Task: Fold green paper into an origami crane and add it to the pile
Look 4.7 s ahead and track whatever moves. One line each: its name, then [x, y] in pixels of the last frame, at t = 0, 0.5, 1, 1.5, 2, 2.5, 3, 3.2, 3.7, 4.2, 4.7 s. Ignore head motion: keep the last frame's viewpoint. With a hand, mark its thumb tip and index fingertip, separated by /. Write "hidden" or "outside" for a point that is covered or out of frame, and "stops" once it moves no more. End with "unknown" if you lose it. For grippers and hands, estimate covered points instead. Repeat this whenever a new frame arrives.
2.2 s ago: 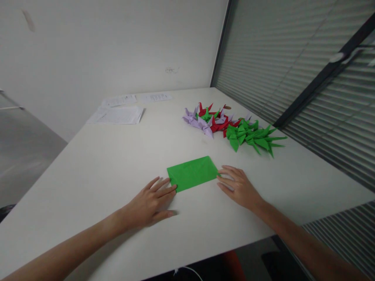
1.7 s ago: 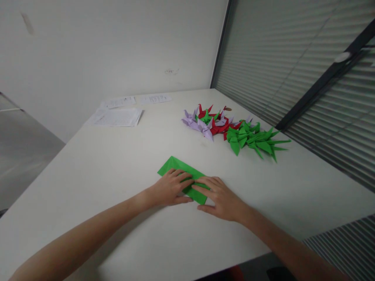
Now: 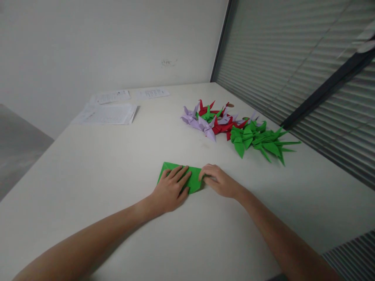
left hand: [187, 188]/[192, 173] [186, 185]/[189, 169] [187, 188]/[192, 181] [186, 191]/[188, 192] [188, 192]/[183, 198] [191, 200]/[190, 200] [191, 201]/[188, 203] [191, 202]/[187, 203] [192, 201]/[195, 195] stops
right hand: [204, 178]/[200, 183] [207, 187]/[203, 190] [200, 169]/[199, 173] [196, 167]/[195, 171] [194, 166]/[195, 167] stops

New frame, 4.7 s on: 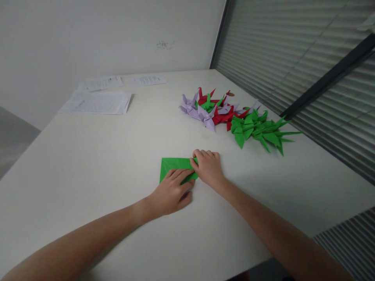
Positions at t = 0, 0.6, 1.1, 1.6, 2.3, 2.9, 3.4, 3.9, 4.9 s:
left hand: [190, 192]/[194, 185] [191, 193]/[189, 192] [191, 193]/[190, 192] [191, 193]/[190, 191] [191, 193]/[190, 192] [190, 193]/[197, 185] stops

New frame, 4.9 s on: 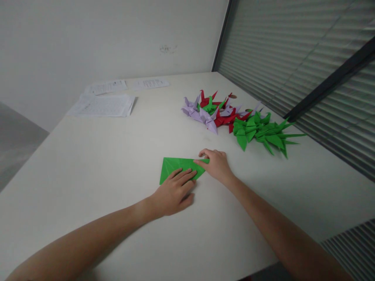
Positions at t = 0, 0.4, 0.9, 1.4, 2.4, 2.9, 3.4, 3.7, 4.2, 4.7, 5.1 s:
left hand: [192, 196]/[197, 186] [192, 195]/[196, 186] [193, 196]/[197, 183] [197, 200]/[200, 178] [197, 199]/[198, 182] [197, 200]/[201, 181] [197, 201]/[200, 180] [197, 201]/[200, 180] [197, 201]/[200, 181] [192, 183]/[200, 180] [192, 178]/[196, 175]
right hand: [195, 158]/[199, 158] [194, 157]/[200, 157] [194, 157]/[200, 157] [195, 156]/[200, 157] [193, 158]/[200, 157] [193, 158]/[200, 157] [194, 158]/[200, 157] [198, 163]/[201, 158] [198, 160]/[201, 158] [197, 166]/[197, 159] [196, 165]/[197, 159]

